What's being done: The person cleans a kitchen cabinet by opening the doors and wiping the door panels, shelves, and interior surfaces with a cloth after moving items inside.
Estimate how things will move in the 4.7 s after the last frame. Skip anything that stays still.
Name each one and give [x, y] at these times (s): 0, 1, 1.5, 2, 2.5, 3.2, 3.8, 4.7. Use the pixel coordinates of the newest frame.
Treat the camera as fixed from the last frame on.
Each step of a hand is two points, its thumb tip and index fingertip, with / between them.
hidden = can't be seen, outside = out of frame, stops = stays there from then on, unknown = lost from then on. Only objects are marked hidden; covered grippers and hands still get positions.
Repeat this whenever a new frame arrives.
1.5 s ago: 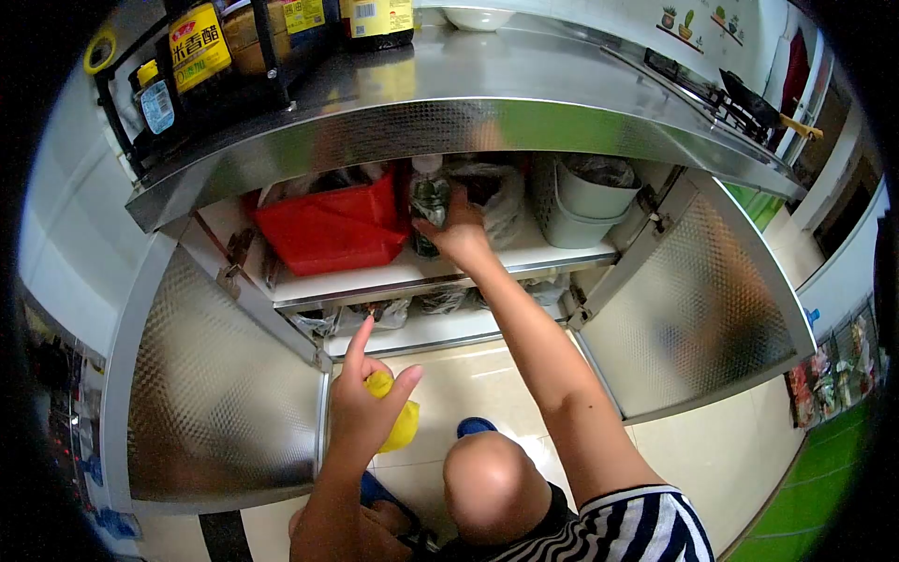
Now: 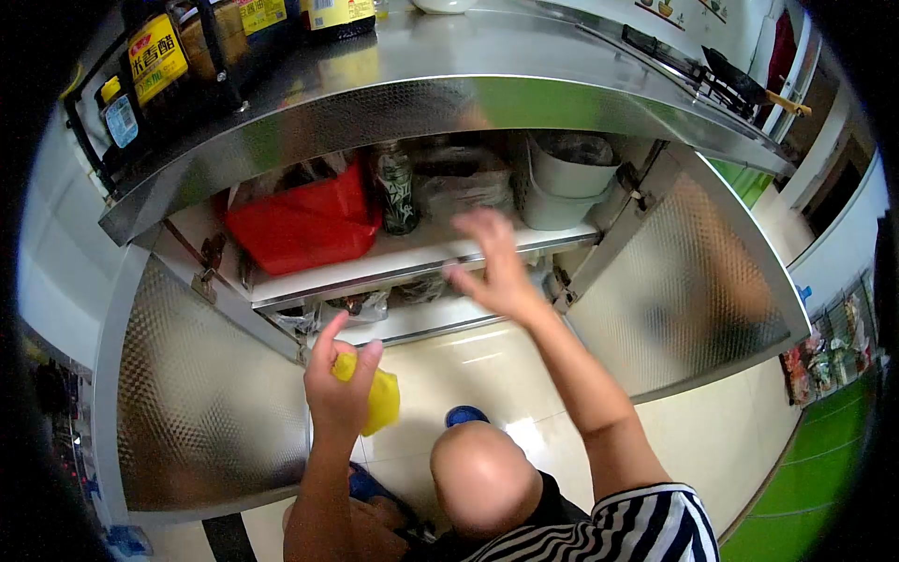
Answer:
yellow cleaning cloth: [374, 395] [453, 242] [448, 251] [478, 254] [490, 270] [400, 381] [498, 341] [503, 285]
left hand: [374, 350]/[343, 319] [355, 332]/[359, 313] [336, 339]/[339, 318] [343, 348]/[340, 322] [315, 363]/[313, 334] [388, 374]/[362, 335] [472, 341]/[462, 316] [505, 347]/[501, 316]
right hand: [450, 274]/[462, 214] [445, 262]/[455, 252] [434, 273]/[448, 261] [470, 261]/[485, 256] [503, 242]/[515, 246] [366, 354]/[382, 348] [538, 321]/[526, 304] [497, 274]/[493, 251]

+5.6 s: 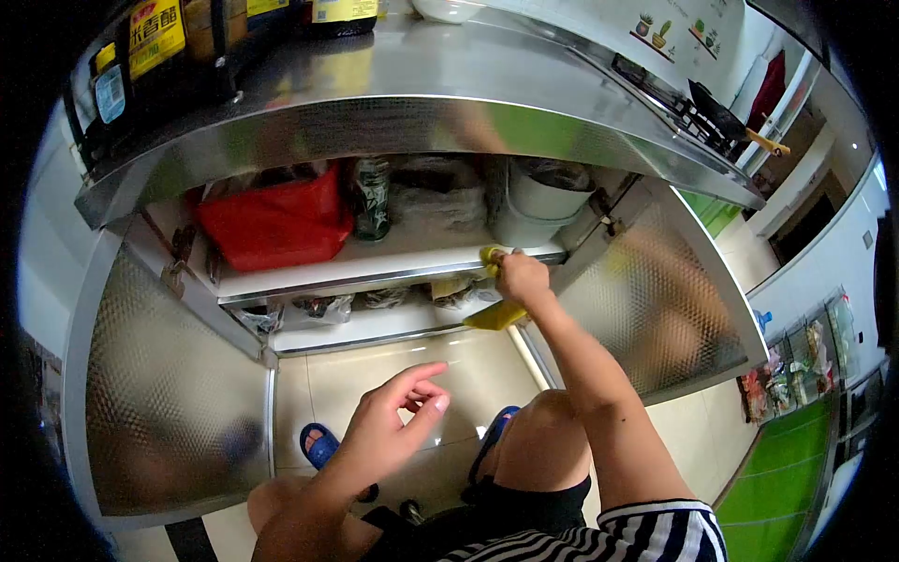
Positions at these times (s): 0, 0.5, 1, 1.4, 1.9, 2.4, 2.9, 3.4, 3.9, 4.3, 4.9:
yellow cleaning cloth: [494, 295] [482, 286] [489, 297] [469, 303] [387, 313] [295, 314] [387, 312] [309, 327] [335, 307] [304, 306] [428, 293]
left hand: [444, 404]/[441, 369] [457, 408]/[455, 373] [470, 407]/[470, 373] [460, 405]/[460, 369] [461, 413]/[464, 376] [443, 380]/[441, 341] [429, 410]/[429, 374] [420, 417]/[421, 380] [407, 438]/[406, 406] [415, 435]/[414, 403] [422, 421]/[422, 393]
right hand: [501, 273]/[499, 264] [486, 280]/[478, 264] [494, 284]/[486, 265] [490, 285]/[480, 269] [390, 303]/[384, 283] [306, 318]/[300, 302] [401, 314]/[394, 291] [315, 310]/[310, 304] [344, 309]/[342, 299] [333, 306]/[329, 302] [435, 294]/[434, 284]

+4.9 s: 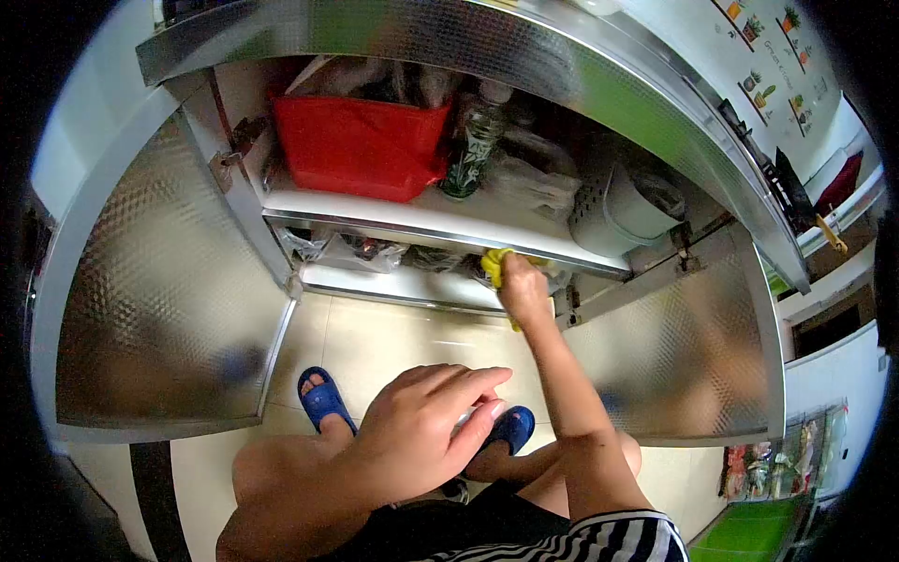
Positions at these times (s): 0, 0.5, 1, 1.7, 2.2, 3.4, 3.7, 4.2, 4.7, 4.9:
yellow cleaning cloth: [496, 270] [584, 295] [454, 264] [577, 300] [507, 273] [450, 261] [386, 272] [482, 302] [529, 311] [532, 314]
left hand: [497, 409]/[507, 377] [482, 410]/[491, 380] [511, 397]/[521, 368] [524, 383]/[532, 361] [509, 395]/[516, 371] [496, 395]/[509, 367] [503, 389]/[511, 362] [536, 387]/[543, 366] [541, 392]/[545, 373] [525, 367]/[529, 347]
right hand: [502, 273]/[505, 262] [578, 288]/[581, 279] [466, 268]/[468, 259] [583, 290]/[593, 283] [512, 279]/[522, 268] [453, 274]/[462, 258] [398, 264]/[396, 252] [494, 283]/[475, 258] [558, 291]/[524, 269] [556, 293]/[520, 275]

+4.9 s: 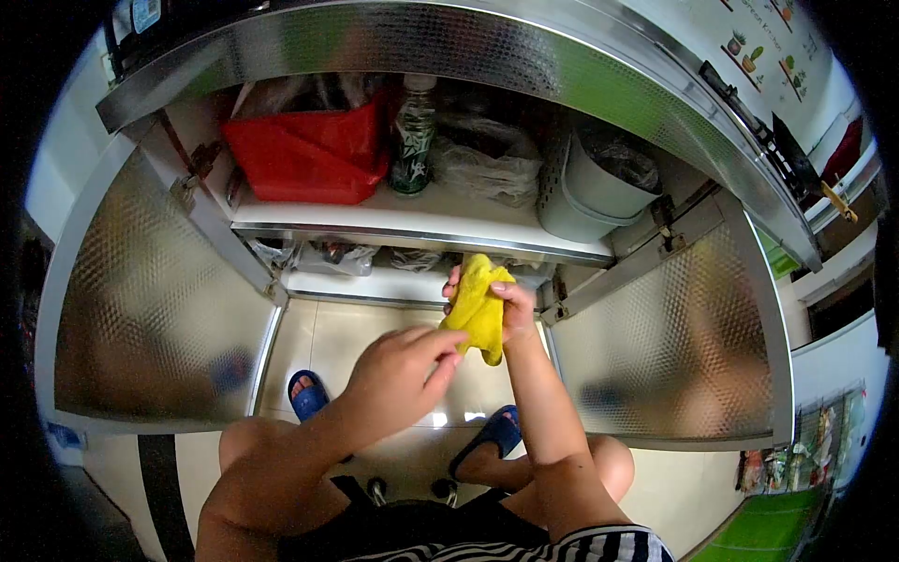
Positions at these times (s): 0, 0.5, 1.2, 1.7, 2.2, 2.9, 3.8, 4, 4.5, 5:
yellow cleaning cloth: [478, 308] [425, 332] [498, 253] [406, 279] [416, 268] [453, 268] [259, 264] [293, 259] [507, 272] [569, 298]
left hand: [455, 366]/[461, 344] [402, 314]/[400, 304] [421, 359]/[415, 338] [355, 371]/[351, 347] [361, 377]/[355, 352] [346, 385]/[340, 360] [310, 363]/[302, 337] [336, 364]/[328, 339] [419, 382]/[417, 361] [424, 377]/[421, 358]
right hand: [502, 284]/[464, 267] [428, 321]/[410, 308] [500, 271]/[499, 249] [421, 260]/[417, 239] [423, 252]/[426, 246] [458, 255]/[465, 251] [260, 243]/[264, 239] [296, 243]/[300, 238] [513, 262]/[516, 259] [592, 270]/[595, 266]

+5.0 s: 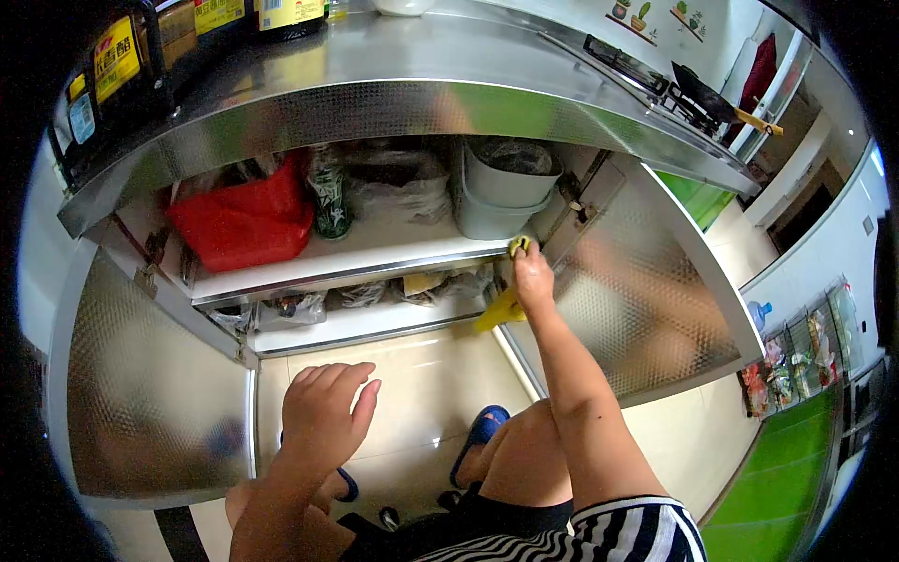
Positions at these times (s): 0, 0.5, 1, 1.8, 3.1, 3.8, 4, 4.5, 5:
yellow cleaning cloth: [506, 292] [476, 293] [503, 290] [448, 310] [520, 265] [500, 296] [508, 282] [490, 291] [499, 296]
left hand: [375, 389]/[369, 374] [370, 401]/[364, 383] [364, 393]/[360, 377] [395, 384]/[395, 366] [392, 393]/[393, 377] [370, 387]/[367, 373] [386, 388]/[384, 374] [378, 406]/[373, 391] [387, 386]/[382, 371]
right hand: [520, 261]/[522, 256] [492, 271]/[493, 258] [521, 271]/[525, 257] [476, 263]/[485, 257] [507, 262]/[525, 256] [505, 264]/[509, 270] [512, 259]/[519, 262] [494, 268]/[497, 271] [517, 285]/[502, 264]

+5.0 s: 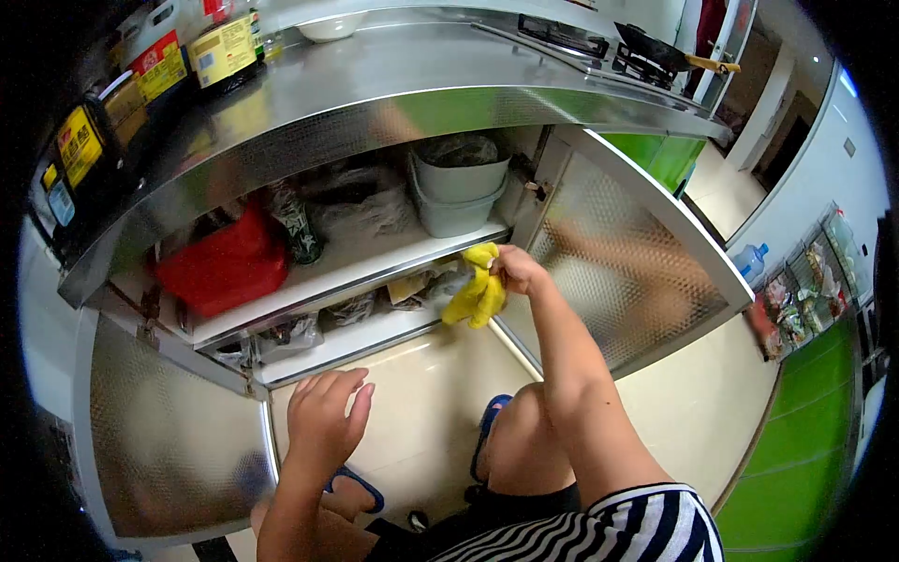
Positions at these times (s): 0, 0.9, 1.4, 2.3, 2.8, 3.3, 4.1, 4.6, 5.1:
yellow cleaning cloth: [476, 288] [441, 338] [476, 268] [514, 210] [508, 211] [509, 218] [491, 275] [495, 261] [502, 245]
left hand: [367, 390]/[361, 377] [424, 346]/[417, 347] [479, 271]/[475, 262] [524, 228]/[526, 223] [528, 224]/[529, 220] [528, 233]/[527, 230] [509, 289]/[510, 283] [509, 278]/[510, 273] [520, 253]/[521, 243]
right hand: [492, 274]/[474, 257] [454, 304]/[445, 285] [502, 339]/[497, 315] [495, 335]/[490, 308] [502, 335]/[497, 311] [502, 329]/[499, 307] [500, 329]/[499, 312] [517, 322]/[515, 307] [507, 328]/[505, 310]

